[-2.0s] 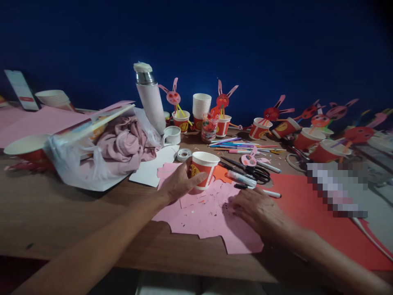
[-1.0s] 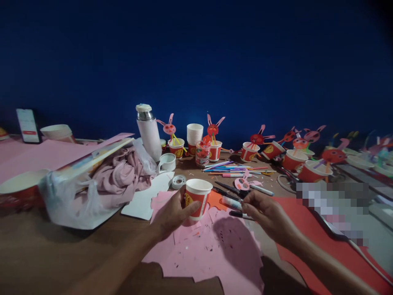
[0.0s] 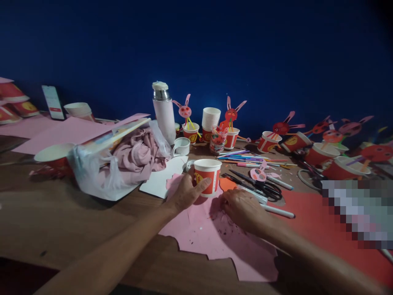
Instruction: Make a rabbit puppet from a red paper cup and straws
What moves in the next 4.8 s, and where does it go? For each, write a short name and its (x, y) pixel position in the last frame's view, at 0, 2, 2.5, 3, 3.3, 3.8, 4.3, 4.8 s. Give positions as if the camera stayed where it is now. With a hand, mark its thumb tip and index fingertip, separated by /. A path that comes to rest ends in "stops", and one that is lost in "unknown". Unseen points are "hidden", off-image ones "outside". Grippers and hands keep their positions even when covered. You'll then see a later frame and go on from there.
red paper cup: (207, 177) (210, 181) (222, 189) (233, 211) (229, 206) (227, 203) (224, 198) (224, 198)
left hand: (211, 179)/(209, 171) (211, 184)/(209, 172) (220, 207)/(217, 174) (225, 224)/(232, 193) (229, 227)/(230, 188) (225, 226)/(223, 179) (230, 217)/(225, 181) (226, 217)/(221, 178)
right hand: (227, 204)/(225, 208) (223, 126)/(223, 124) (255, 183)/(252, 188) (269, 183)/(262, 186) (269, 183)/(265, 189) (273, 180)/(267, 183) (276, 178)/(271, 179) (269, 183)/(264, 183)

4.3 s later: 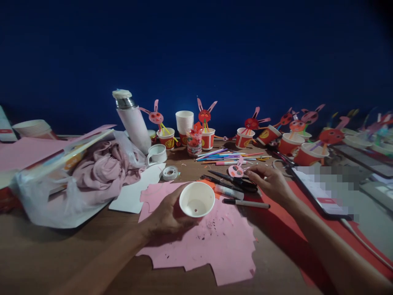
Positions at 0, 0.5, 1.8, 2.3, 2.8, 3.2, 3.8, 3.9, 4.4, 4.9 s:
left hand: (202, 220)/(199, 184) (197, 222)/(195, 180) (195, 212)/(192, 179) (196, 214)/(191, 180) (198, 211)/(191, 181) (198, 209)/(191, 181) (197, 214)/(192, 180) (197, 217)/(192, 179) (193, 214)/(194, 180) (191, 212)/(191, 180)
right hand: (248, 172)/(245, 174) (244, 178)/(240, 179) (235, 200)/(236, 199) (239, 196)/(238, 196) (235, 202)/(236, 204) (248, 176)/(246, 178) (234, 192)/(234, 187) (235, 190)/(234, 187) (235, 193)/(233, 190) (245, 180)/(242, 182)

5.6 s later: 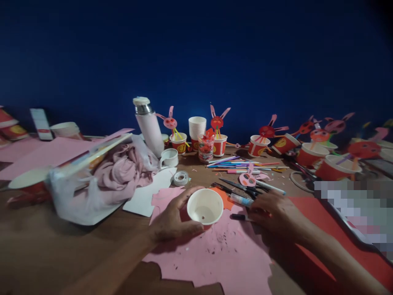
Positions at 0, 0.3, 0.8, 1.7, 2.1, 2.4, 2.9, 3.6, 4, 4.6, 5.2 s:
red paper cup: (205, 208) (206, 208) (203, 208) (195, 198) (196, 197) (199, 200) (192, 190) (201, 201) (199, 199) (188, 189) (189, 192)
pink paper rabbit face: (247, 179) (247, 179) (247, 179) (247, 179) (246, 177) (242, 178) (247, 175) (260, 177) (259, 181) (254, 181) (278, 188)
left hand: (202, 227)/(202, 189) (204, 229)/(204, 190) (203, 225)/(204, 190) (193, 205)/(192, 176) (193, 203)/(192, 177) (196, 210)/(196, 179) (189, 197)/(188, 173) (200, 213)/(195, 181) (201, 212)/(193, 178) (189, 192)/(183, 171) (192, 194)/(185, 172)
right hand: (249, 212)/(254, 214) (248, 216)/(253, 221) (249, 214)/(252, 219) (263, 181)/(261, 184) (249, 178)/(257, 183) (247, 178)/(250, 180) (251, 175)/(252, 177) (264, 174)/(265, 177) (264, 178)/(265, 181) (260, 178)/(260, 180) (282, 181)/(288, 186)

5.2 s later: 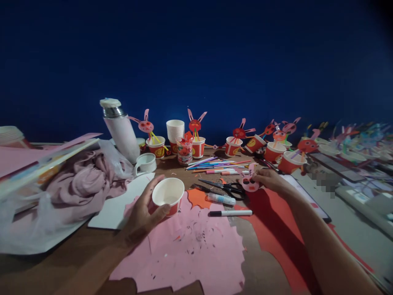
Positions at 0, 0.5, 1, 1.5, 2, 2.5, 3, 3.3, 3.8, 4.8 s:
red paper cup: (168, 196) (170, 195) (170, 195) (179, 187) (172, 188) (169, 174) (180, 172) (178, 171) stops
pink paper rabbit face: (249, 183) (251, 195) (254, 197) stops
left hand: (170, 197)/(163, 176) (156, 195)/(154, 174) (185, 208)/(194, 190) (204, 204)/(211, 190) (185, 196)/(185, 178) (170, 175)/(173, 166) (184, 176)/(188, 166) (184, 178)/(186, 162) (211, 191)/(214, 194) (209, 197)/(210, 209)
right hand: (252, 176)/(257, 180) (256, 186)/(261, 189) (223, 186)/(223, 190) (224, 189)/(224, 193) (221, 190)/(221, 196) (222, 188)/(223, 196) (221, 189)/(221, 195) (222, 189)/(222, 196) (229, 181)/(226, 184) (234, 171)/(230, 174)

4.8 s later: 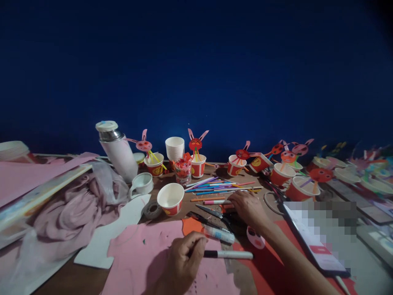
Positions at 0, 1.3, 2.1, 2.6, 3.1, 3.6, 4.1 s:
orange straw: (210, 199) (206, 198) (209, 245) (196, 260) (196, 272) (196, 276) (190, 265)
right hand: (234, 200)/(230, 201) (224, 195)/(221, 199) (230, 218)/(225, 222) (215, 227)/(208, 222) (210, 229)/(206, 230) (210, 230)/(204, 232) (232, 189)/(227, 186)

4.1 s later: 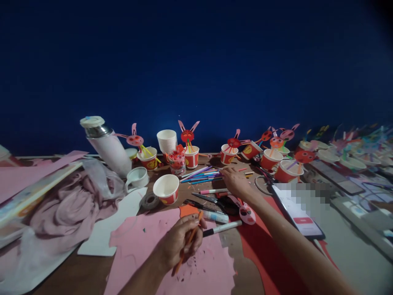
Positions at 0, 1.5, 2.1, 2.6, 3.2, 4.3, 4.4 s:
orange straw: (188, 243) (188, 227) (187, 233) (187, 234) (186, 234) (183, 236) (183, 237)
light purple straw: hidden (211, 186) (190, 217) (189, 219) (189, 225) (186, 226) (186, 226)
left hand: (199, 219)/(203, 226) (189, 206)/(190, 206) (186, 204)/(189, 194) (188, 207)/(189, 205) (187, 206)/(187, 204) (188, 209)/(187, 210) (188, 209)/(187, 210)
right hand: (225, 176)/(220, 173) (217, 203)/(217, 206) (204, 238)/(201, 241) (203, 240)/(201, 243) (207, 213)/(209, 222) (229, 179)/(226, 181) (229, 180)/(225, 182)

